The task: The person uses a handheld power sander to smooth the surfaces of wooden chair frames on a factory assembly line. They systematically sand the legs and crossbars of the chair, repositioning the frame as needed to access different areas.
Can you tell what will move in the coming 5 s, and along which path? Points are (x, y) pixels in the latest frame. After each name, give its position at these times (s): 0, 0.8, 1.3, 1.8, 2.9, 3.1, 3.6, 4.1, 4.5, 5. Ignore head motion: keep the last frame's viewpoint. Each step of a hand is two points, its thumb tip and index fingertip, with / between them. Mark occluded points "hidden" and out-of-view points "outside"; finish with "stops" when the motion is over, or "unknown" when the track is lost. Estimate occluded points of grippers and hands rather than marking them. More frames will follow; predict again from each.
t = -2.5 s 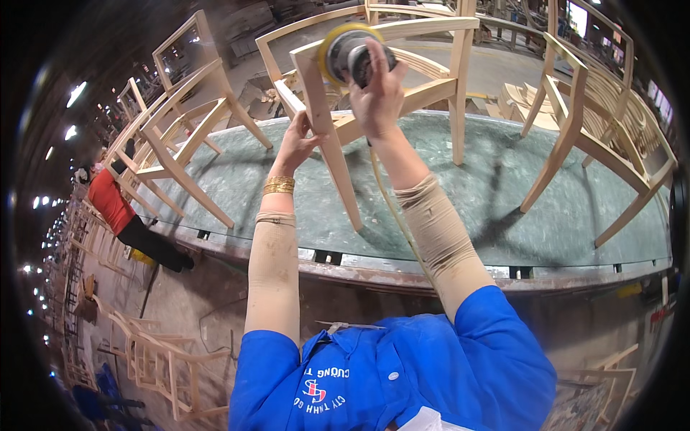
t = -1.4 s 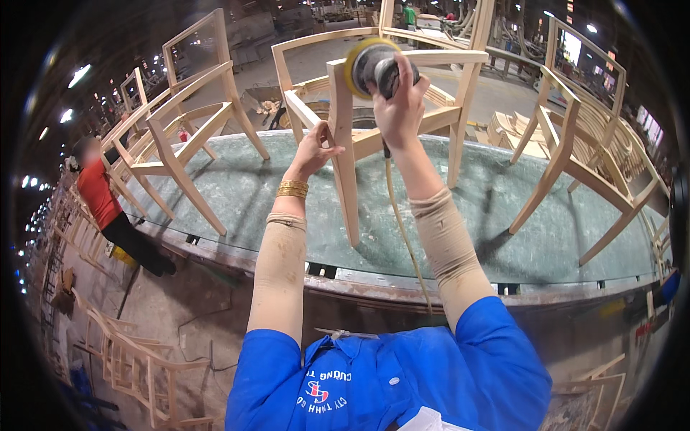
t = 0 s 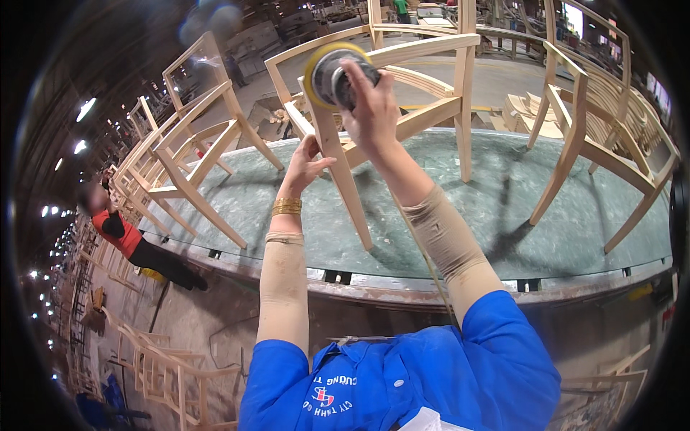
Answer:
orbital sander with yellow pad: (340, 78) (341, 94) (342, 81) (345, 56) (417, 113) (364, 92) (344, 63) (336, 58) (362, 59) (358, 81)
left hand: (336, 161)/(328, 140) (338, 162)/(329, 144) (337, 161)/(328, 142) (338, 160)/(329, 141) (329, 122)/(315, 102) (339, 153)/(331, 127) (341, 154)/(332, 124) stops
right hand: (345, 109)/(342, 66) (345, 121)/(353, 79) (349, 112)/(352, 69) (341, 89)/(345, 42) (406, 123)/(448, 100) (363, 116)/(389, 79) (348, 90)/(352, 46) (338, 77)/(349, 37) (358, 80)/(379, 39) (359, 99)/(374, 62)

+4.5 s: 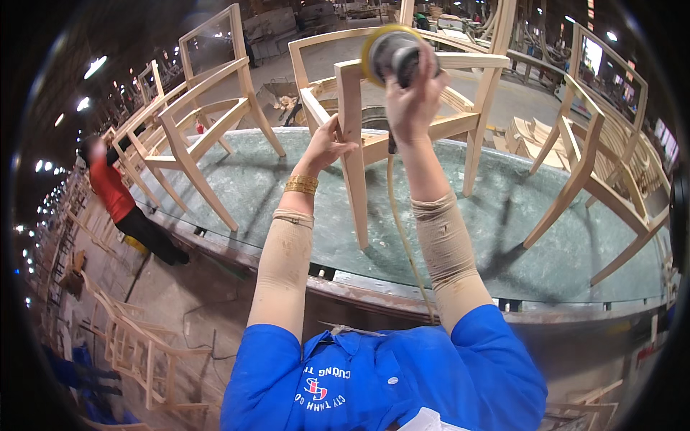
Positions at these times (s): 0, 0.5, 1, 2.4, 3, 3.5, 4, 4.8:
orbital sander with yellow pad: (396, 58) (387, 79) (410, 87) (381, 91) (389, 68) (355, 52) (334, 58) (390, 32)
right hand: (386, 78)/(418, 43) (383, 97)/(409, 64) (402, 105)/(434, 75) (378, 112)/(400, 78) (387, 93)/(405, 56) (369, 80)/(355, 43) (352, 77)/(328, 52) (392, 54)/(389, 16)

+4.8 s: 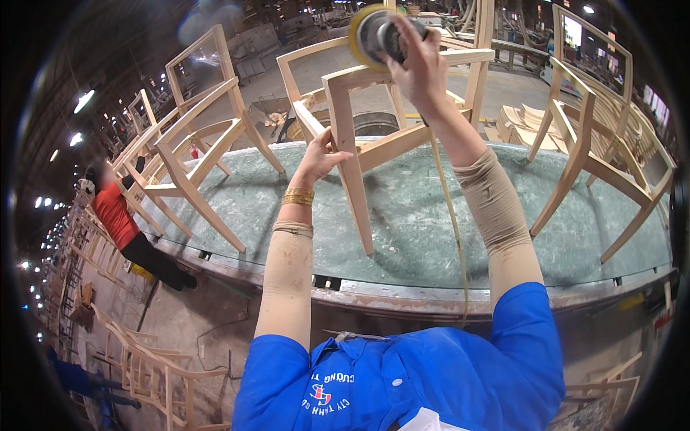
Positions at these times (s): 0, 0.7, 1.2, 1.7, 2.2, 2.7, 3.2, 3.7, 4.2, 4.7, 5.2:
orbital sander with yellow pad: (383, 38) (337, 65) (392, 41) (451, 143) (387, 133) (333, 115) (338, 123) (333, 119) (335, 116) (342, 123) (333, 114)
left hand: (352, 156)/(346, 128) (349, 155)/(343, 126) (347, 156)/(341, 127) (342, 89)/(324, 86) (296, 130)/(325, 128) (289, 128)/(326, 126) stops
right hand: (387, 59)/(381, 22) (355, 90)/(333, 61) (392, 62)/(405, 21) (446, 147)/(480, 125) (385, 154)/(406, 120) (339, 141)/(332, 111) stops

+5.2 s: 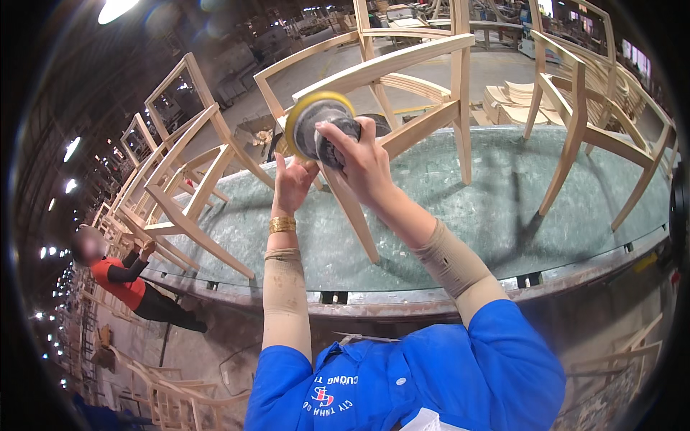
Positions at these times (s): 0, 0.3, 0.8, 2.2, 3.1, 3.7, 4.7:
orbital sander with yellow pad: (321, 129) (321, 134) (337, 137) (328, 157) (328, 133) (336, 118) (322, 130)
left hand: (276, 150)/(313, 140) (276, 149)/(314, 140) (276, 151)/(312, 144) (271, 153)/(307, 142) (274, 150)/(309, 142) (272, 153)/(308, 149) (267, 154)/(303, 150)
right hand: (333, 160)/(322, 128) (331, 165)/(321, 134) (342, 165)/(332, 134) (339, 181)/(326, 148) (330, 161)/(320, 128) (347, 146)/(337, 112) (329, 157)/(318, 127)

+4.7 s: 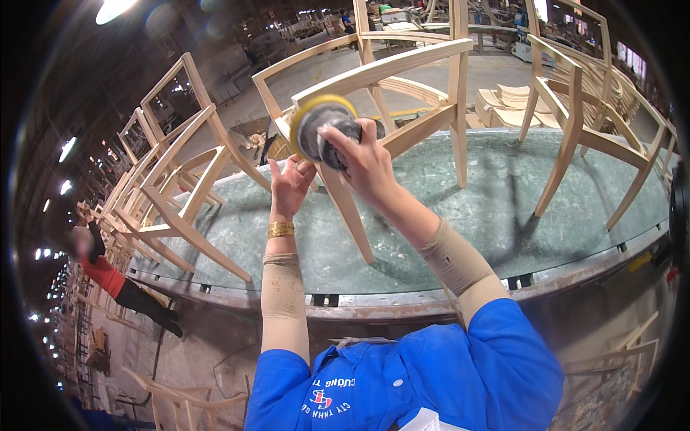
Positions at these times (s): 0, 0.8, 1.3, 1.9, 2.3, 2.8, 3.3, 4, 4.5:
orbital sander with yellow pad: (325, 131) (328, 135) (324, 127) (406, 190) (383, 179) (314, 134) (310, 132) (310, 141) (312, 133)
left hand: (266, 156)/(302, 152) (269, 155)/(304, 144) (262, 157)/(300, 149) (316, 100)/(295, 95) (262, 112)/(291, 116) (296, 172)/(311, 162) (300, 175)/(311, 164) stops
right hand: (331, 159)/(321, 129) (329, 164)/(319, 134) (333, 159)/(322, 128) (406, 205)/(428, 163) (380, 203)/(398, 162) (320, 169)/(318, 125) (312, 171)/(315, 124) (311, 175)/(313, 131) (312, 171)/(315, 126)

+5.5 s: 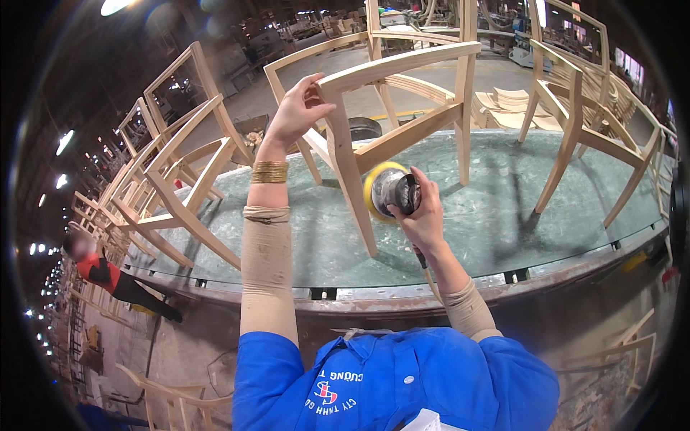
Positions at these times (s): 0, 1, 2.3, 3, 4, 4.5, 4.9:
orbital sander with yellow pad: (392, 192) (343, 114) (339, 152) (319, 148) (341, 150) (344, 170) (327, 138)
left hand: (337, 102)/(328, 81) (338, 166)/(333, 153) (334, 176)/(339, 165) (337, 192)/(341, 180) (342, 195)/(348, 185) (340, 198)/(346, 190) (341, 200)/(343, 189)
right hand: (395, 208)/(414, 168) (341, 142)/(355, 107) (340, 180)/(343, 145) (327, 179)/(321, 150) (342, 183)/(345, 154) (345, 198)/(346, 169) (331, 173)/(332, 142)

